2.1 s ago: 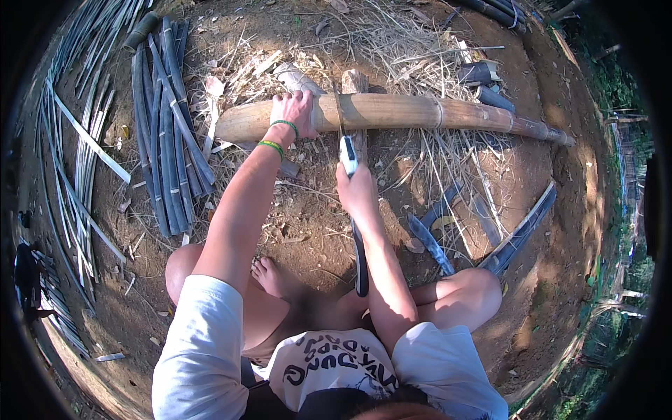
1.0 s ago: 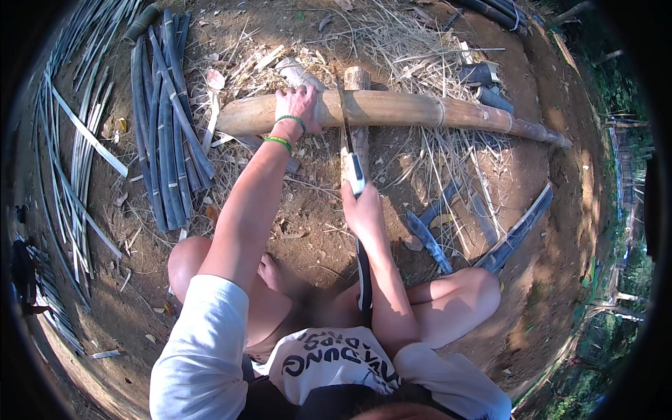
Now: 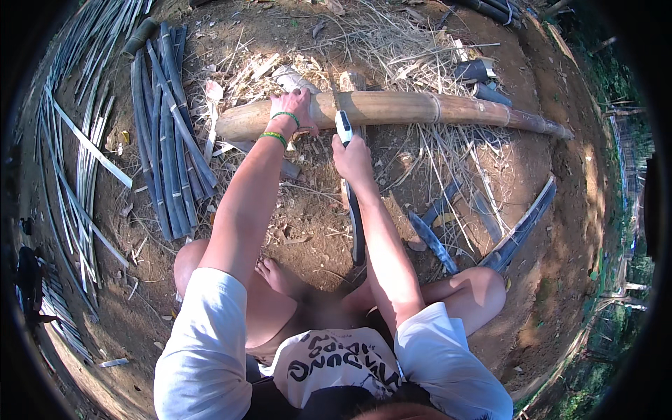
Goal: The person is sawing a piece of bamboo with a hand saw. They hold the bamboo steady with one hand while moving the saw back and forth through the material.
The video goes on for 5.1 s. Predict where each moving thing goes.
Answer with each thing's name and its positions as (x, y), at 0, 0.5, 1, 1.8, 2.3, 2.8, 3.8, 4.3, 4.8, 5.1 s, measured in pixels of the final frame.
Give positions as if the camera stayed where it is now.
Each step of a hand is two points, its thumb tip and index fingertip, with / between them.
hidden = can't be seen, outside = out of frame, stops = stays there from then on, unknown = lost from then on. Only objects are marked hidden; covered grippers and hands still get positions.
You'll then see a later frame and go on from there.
hand saw with white and black handle: (343, 127) (341, 132) (337, 145) (343, 131) (342, 127) (338, 148) (354, 209) (351, 211) (348, 192) (343, 179)
right hand: (334, 144)/(342, 154) (331, 150)/(338, 158) (333, 161)/(342, 166) (336, 150)/(343, 156) (333, 143)/(340, 152) (333, 161)/(340, 168) (338, 202)/(347, 198) (340, 203)/(347, 196) (341, 192)/(348, 188) (333, 186)/(340, 188)

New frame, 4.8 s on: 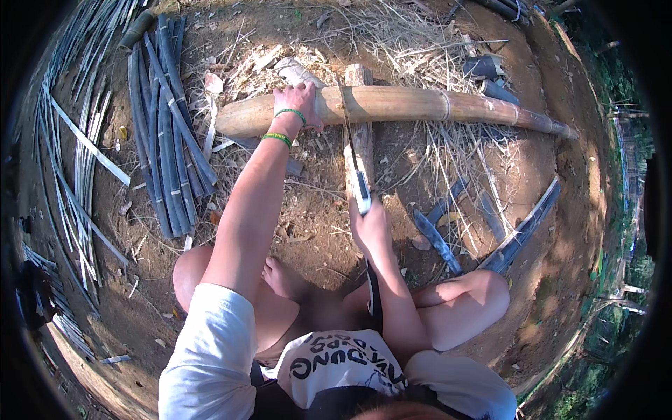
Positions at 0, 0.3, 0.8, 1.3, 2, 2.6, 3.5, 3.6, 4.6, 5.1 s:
hand saw with white and black handle: (361, 191) (357, 177) (366, 210) (365, 204) (350, 111) (408, 116) (406, 105) (408, 106) (399, 133) (365, 190)
long thick tan bamboo pole: (398, 104) (398, 102) (401, 104) (401, 103) (406, 101) (404, 105) (404, 101) (404, 102) (407, 117) (406, 116)
left hand: (319, 130)/(312, 91) (316, 131)/(307, 93) (315, 129)/(307, 91) (322, 127)/(312, 89) (322, 128)/(312, 89) (323, 135)/(323, 82) (366, 117)/(351, 86) (360, 105)/(337, 75) (320, 142)/(325, 100) (325, 142)/(326, 98)
right hand: (355, 191)/(362, 186) (346, 185)/(353, 187) (352, 202)/(358, 203) (356, 200)/(364, 198) (344, 125)/(352, 135) (396, 117)/(404, 126) (397, 109)/(401, 118) (396, 108)/(401, 118) (389, 138)/(397, 139) (356, 200)/(368, 192)

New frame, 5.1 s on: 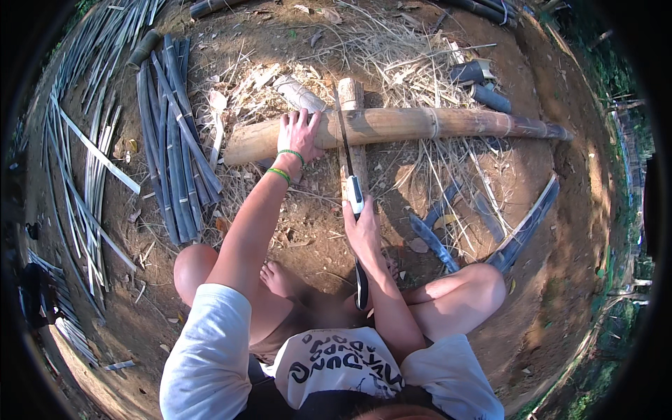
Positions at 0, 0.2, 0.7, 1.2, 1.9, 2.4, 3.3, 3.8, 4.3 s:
hand saw with white and black handle: (355, 194) (354, 197) (348, 177) (347, 147) (359, 213) (357, 192) (353, 168) (348, 143) (347, 158)
right hand: (347, 203)/(358, 196) (346, 206)/(356, 201) (342, 185)/(351, 187) (342, 161)/(351, 166) (352, 213)/(361, 209) (348, 200)/(357, 202) (344, 185)/(351, 187) (341, 163)/(348, 169) (342, 175)/(350, 179)

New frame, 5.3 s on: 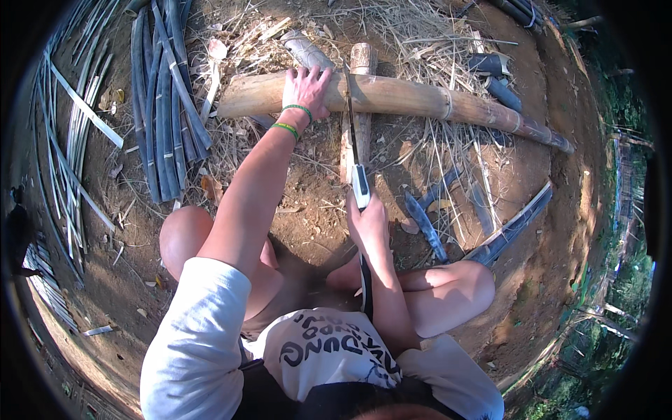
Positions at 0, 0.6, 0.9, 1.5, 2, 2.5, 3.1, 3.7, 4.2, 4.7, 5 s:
hand saw with white and black handle: (360, 186) (362, 112) (359, 131) (349, 132) (355, 180) (356, 123) (414, 90) (412, 87) (409, 73) (416, 106) (392, 123)
left hand: (321, 112)/(327, 70) (334, 109)/(341, 65) (324, 109)/(331, 68) (322, 111)/(326, 69) (322, 112)/(327, 71) (322, 115)/(329, 70) (341, 121)/(328, 85) (336, 80)/(318, 75) (336, 112)/(328, 81) (316, 114)/(327, 71) (317, 119)/(321, 77)
right hand: (350, 181)/(358, 180) (354, 117)/(360, 129) (350, 144)/(355, 151) (344, 138)/(349, 144) (348, 176)/(352, 178) (346, 129)/(355, 134) (405, 93)/(421, 96) (399, 89)/(415, 94) (401, 78)/(415, 83) (403, 102)/(409, 104) (380, 125)/(387, 119)

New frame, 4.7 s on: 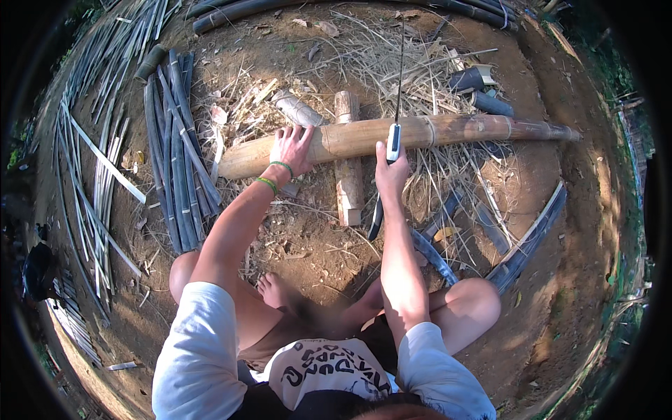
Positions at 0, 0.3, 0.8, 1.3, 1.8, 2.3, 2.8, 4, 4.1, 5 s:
hand saw with white and black handle: (394, 142) (372, 163) (360, 205) (356, 202) (351, 210) (350, 203) (354, 222) (339, 162) (350, 210) (349, 212)
long thick tan bamboo pole: (388, 134) (385, 134) (387, 138) (383, 132) (380, 134) (379, 134) (378, 132) (382, 133) (376, 132) (375, 132)
left hand: (309, 166)/(311, 124) (308, 170)/(309, 131) (321, 171)/(317, 132) (319, 166)/(309, 131) (318, 165)/(308, 133) (318, 167)/(308, 132) (317, 166)/(307, 132) (321, 161)/(311, 130) (318, 162)/(307, 131) (316, 165)/(305, 132)
right hand: (380, 141)/(388, 141) (360, 167)/(369, 161) (351, 213)/(365, 198) (349, 209)/(361, 193) (344, 216)/(354, 204) (339, 205)/(351, 203) (344, 220)/(353, 212) (335, 175)/(347, 172) (341, 210)/(352, 205) (338, 212)/(348, 205)

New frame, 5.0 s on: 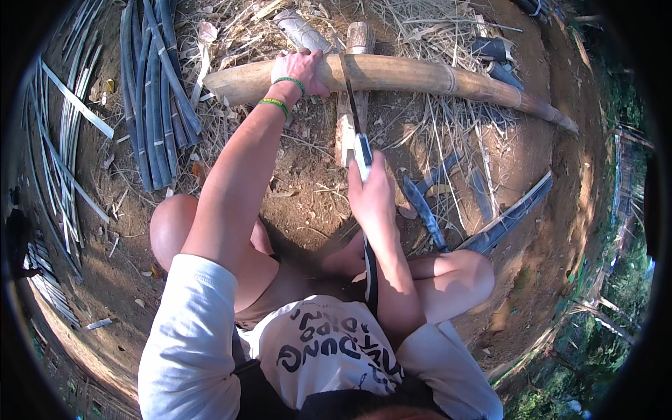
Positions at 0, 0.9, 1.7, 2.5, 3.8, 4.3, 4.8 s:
hand saw with white and black handle: (363, 156) (362, 162) (348, 120) (357, 94) (360, 87) (355, 107) (361, 155)
long thick tan bamboo pole: (400, 75) (407, 74) (405, 72) (417, 78) (419, 79) (410, 73) (404, 73)
right hand: (352, 155)/(362, 149) (349, 156)/(358, 154) (348, 131)/(359, 124) (352, 108)/(361, 109) (351, 100)/(361, 102) (350, 113)/(360, 112) (352, 148)/(361, 142)

